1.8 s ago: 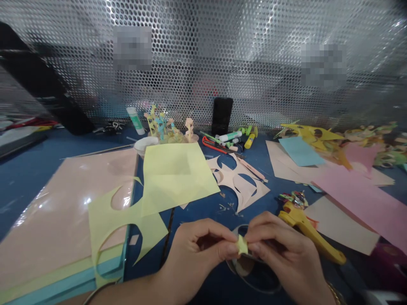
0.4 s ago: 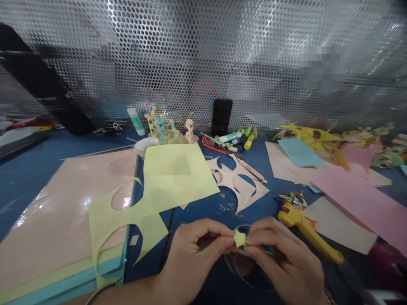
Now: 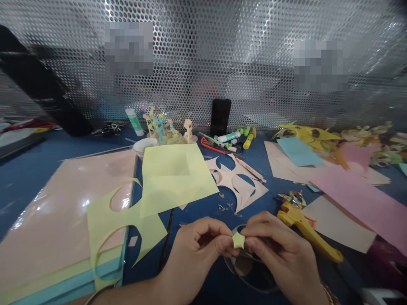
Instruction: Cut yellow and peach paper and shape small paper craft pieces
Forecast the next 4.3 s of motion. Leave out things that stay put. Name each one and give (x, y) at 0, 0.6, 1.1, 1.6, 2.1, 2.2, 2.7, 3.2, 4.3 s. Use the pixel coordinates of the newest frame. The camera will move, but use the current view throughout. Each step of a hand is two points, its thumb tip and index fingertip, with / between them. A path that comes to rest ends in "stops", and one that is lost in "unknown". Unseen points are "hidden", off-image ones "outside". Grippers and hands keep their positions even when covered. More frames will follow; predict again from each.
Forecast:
left hand: (232, 237)/(232, 243) (228, 237)/(234, 239) (234, 245)/(233, 233) (233, 242)/(232, 240) (238, 240)/(235, 243) (238, 239)/(236, 245) (237, 247)/(232, 240) (232, 237)/(234, 241) (234, 241)/(240, 237)
right hand: (247, 236)/(243, 239) (245, 240)/(241, 243) (244, 237)/(239, 238) (243, 242)/(239, 245) (251, 243)/(247, 249) (252, 243)/(248, 249) (248, 241)/(246, 248) (246, 239)/(242, 244) (246, 240)/(243, 242)

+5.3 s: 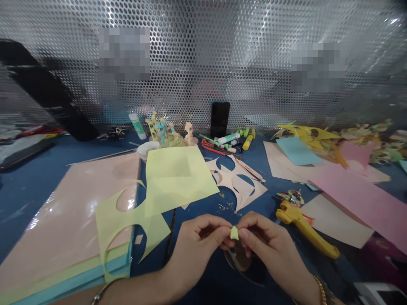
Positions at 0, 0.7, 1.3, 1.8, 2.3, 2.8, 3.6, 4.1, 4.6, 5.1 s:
small yellow paper star: (234, 233) (235, 229) (232, 223) (237, 231) (238, 236) (237, 235) (235, 233) (235, 233) (234, 230) (218, 166)
left hand: (230, 228)/(233, 230) (237, 233)/(236, 224) (230, 222)/(230, 217) (237, 231)/(235, 228) (240, 233)/(234, 230) (239, 235)/(232, 233) (236, 229)/(232, 231) (234, 231)/(235, 229) (233, 227)/(231, 223) (220, 161)/(218, 161)
right hand: (238, 230)/(237, 236) (246, 226)/(242, 226) (241, 228)/(239, 222) (239, 234)/(240, 232) (239, 227)/(238, 236) (236, 239)/(237, 239) (242, 232)/(241, 239) (243, 230)/(241, 239) (245, 230)/(242, 230) (221, 298)/(218, 295)

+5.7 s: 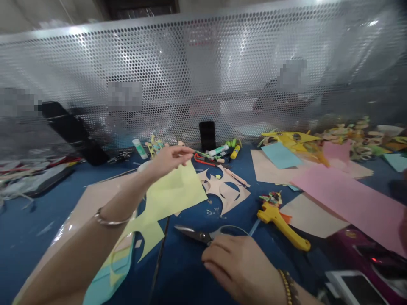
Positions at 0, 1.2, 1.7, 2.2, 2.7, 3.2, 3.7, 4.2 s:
metal scissors with grey handles: (211, 239) (218, 216) (208, 230) (215, 221) stops
square yellow paper sheet: (174, 188) (174, 189) (175, 189) (170, 178) (170, 171) (193, 182) (106, 128) (79, 119)
left hand: (192, 157)/(194, 155) (152, 194)/(148, 198) (151, 188)/(147, 189) (138, 174)/(137, 175) (136, 173)/(135, 174) (156, 182)/(155, 187) (81, 157)/(79, 160) (57, 155)/(55, 158)
right hand: (210, 259)/(206, 263) (232, 224)/(232, 218) (227, 229)/(223, 227) (226, 225)/(222, 221) (226, 218)/(220, 207) (219, 229)/(208, 209) (228, 227)/(220, 217) (227, 223)/(222, 217)

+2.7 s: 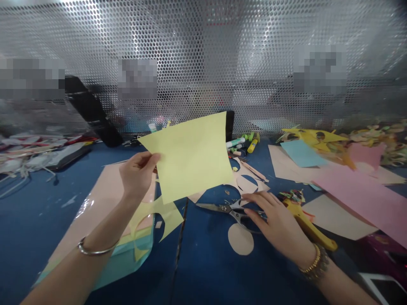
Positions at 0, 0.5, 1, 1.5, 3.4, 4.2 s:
square yellow paper sheet: (191, 158) (214, 170) (132, 105) (106, 91) (212, 191) (224, 239)
left hand: (159, 155)/(157, 157) (180, 166)/(179, 171) (108, 134)/(106, 135) (86, 128)/(85, 131) (190, 176)/(187, 178) (193, 184)/(192, 184)
right hand: (248, 209)/(242, 198) (242, 218)/(231, 198) (249, 217)/(239, 208) (247, 214)/(241, 207) (269, 189)/(255, 182) (249, 234)/(259, 240)

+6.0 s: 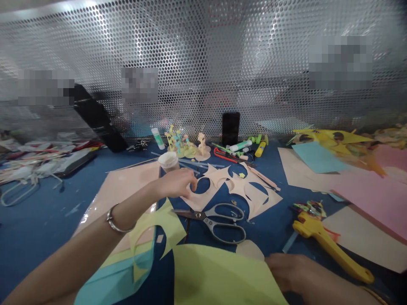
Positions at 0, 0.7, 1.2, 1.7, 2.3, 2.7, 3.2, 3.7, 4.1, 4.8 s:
square yellow paper sheet: (223, 278) (245, 217) (210, 194) (208, 196) (213, 190) stops
peach paper scrap with round cutouts: (203, 188) (181, 162) (152, 163) (171, 150) (203, 204) (226, 225) (251, 239) (237, 249) (242, 252) (244, 250)
left hand: (191, 195)/(195, 193) (180, 153)/(182, 145) (140, 148)/(144, 130) (145, 159)/(146, 139) (197, 199)/(207, 179) (222, 214)/(236, 197) (208, 257)/(222, 258) (215, 289)/(225, 280) (210, 269)/(223, 270) (208, 268)/(217, 267)
right hand: outside (257, 195)/(259, 202) (232, 192)/(231, 188) (226, 228)/(219, 215) (230, 209)/(228, 201) (252, 229)/(238, 217) (282, 250)/(272, 239) (276, 259)/(264, 259) (281, 265)/(265, 257) (284, 274)/(258, 263)

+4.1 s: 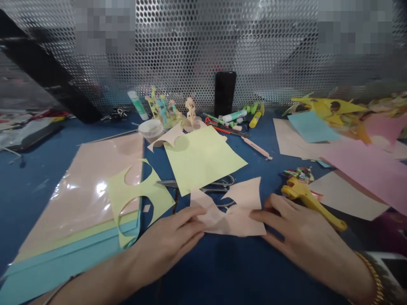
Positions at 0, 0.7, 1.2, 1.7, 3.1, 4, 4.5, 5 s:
peach paper scrap with round cutouts: (230, 215) (232, 215) (230, 216) (230, 222) (231, 222) (229, 219) (243, 228) (243, 230)
left hand: (198, 232)/(211, 232) (196, 232)/(205, 230) (194, 231)/(203, 232) (191, 228)/(202, 225) (196, 232)/(204, 223) (206, 270)/(219, 259) (222, 273)/(225, 278) (220, 277)/(227, 284)
right hand: (266, 223)/(252, 218) (268, 231)/(245, 223) (255, 233)/(250, 237) (252, 244)/(254, 256) (255, 245)/(257, 253) (261, 227)/(246, 225) (242, 262)/(241, 272) (241, 267)/(240, 278)

